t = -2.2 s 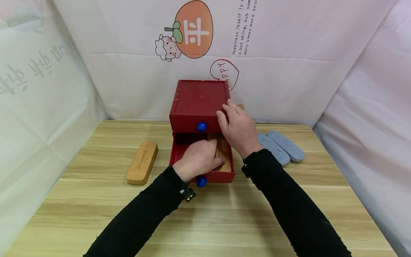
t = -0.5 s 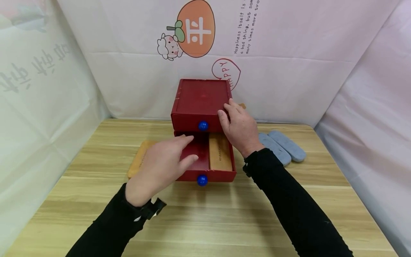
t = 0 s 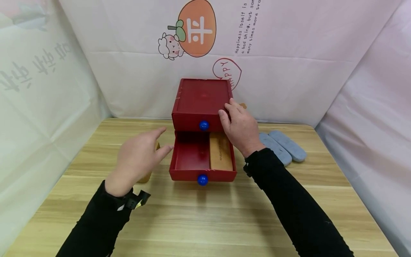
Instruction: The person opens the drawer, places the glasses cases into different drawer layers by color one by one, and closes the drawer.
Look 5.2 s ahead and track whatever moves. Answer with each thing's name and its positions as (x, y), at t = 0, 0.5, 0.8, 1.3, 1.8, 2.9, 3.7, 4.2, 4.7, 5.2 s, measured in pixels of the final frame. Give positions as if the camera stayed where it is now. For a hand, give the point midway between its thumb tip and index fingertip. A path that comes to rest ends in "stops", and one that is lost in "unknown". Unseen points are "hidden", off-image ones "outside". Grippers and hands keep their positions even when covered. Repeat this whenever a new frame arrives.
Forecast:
tan glasses case: (148, 166) (148, 166) (148, 166) (146, 160) (145, 160) (145, 160) (145, 160) (145, 160) (144, 161) (141, 158)
left hand: (174, 138) (163, 139) (158, 142) (154, 147) (156, 150) (157, 154) (156, 155) (155, 155) (155, 155) (151, 150)

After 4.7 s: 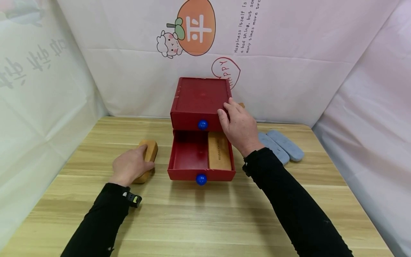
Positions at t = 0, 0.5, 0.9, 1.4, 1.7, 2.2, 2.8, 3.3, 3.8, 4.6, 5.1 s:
tan glasses case: (143, 161) (141, 157) (140, 152) (141, 148) (146, 148) (158, 152) (171, 154) (179, 153) (184, 151) (192, 150) (194, 149)
left hand: (153, 154) (149, 150) (148, 144) (149, 140) (154, 139) (168, 143) (182, 147) (191, 147) (196, 146) (197, 154) (198, 154)

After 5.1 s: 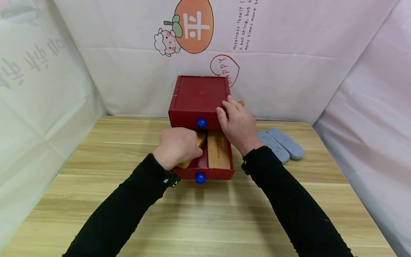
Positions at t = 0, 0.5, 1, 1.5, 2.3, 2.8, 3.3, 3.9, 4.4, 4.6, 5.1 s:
left hand: (197, 153) (199, 152) (201, 151) (202, 150) (202, 150) (203, 148) stops

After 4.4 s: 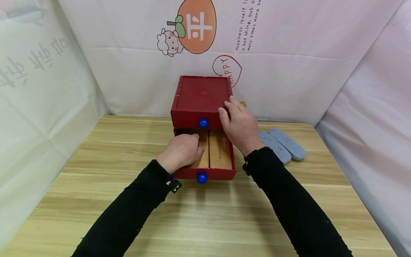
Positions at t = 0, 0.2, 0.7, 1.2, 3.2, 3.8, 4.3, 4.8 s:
left hand: (204, 147) (204, 146) (204, 146) (204, 147) (215, 153) (220, 179) (216, 181) (212, 179)

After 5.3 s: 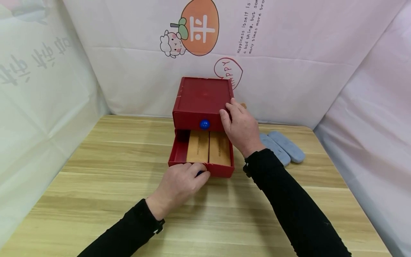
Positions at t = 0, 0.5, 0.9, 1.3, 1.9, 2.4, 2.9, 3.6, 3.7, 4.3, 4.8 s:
tan glasses case: (220, 146) (220, 139) (219, 138) (219, 137) (218, 136) (218, 135) hidden hidden hidden hidden hidden
tan glasses case: (198, 145) (199, 138) (199, 138) (199, 136) (199, 135) (199, 134) hidden hidden hidden hidden hidden
red drawer with blue knob: (202, 161) (203, 155) (203, 153) (203, 150) (203, 147) (203, 144) (203, 141) (203, 138) stops
left hand: (210, 174) (211, 167) (212, 166) (212, 160) (212, 155) (212, 152) (212, 148) stops

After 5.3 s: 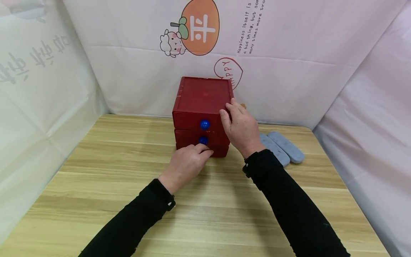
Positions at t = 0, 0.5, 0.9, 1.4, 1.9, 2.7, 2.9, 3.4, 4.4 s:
red drawer with blue knob: (204, 151) (204, 151) (204, 151) (204, 151) (202, 150) (202, 151) (202, 153) (202, 156) (201, 162)
left hand: (214, 154) (213, 155) (213, 157) (211, 157) (209, 156) (209, 156) (209, 157) (208, 162) (207, 175)

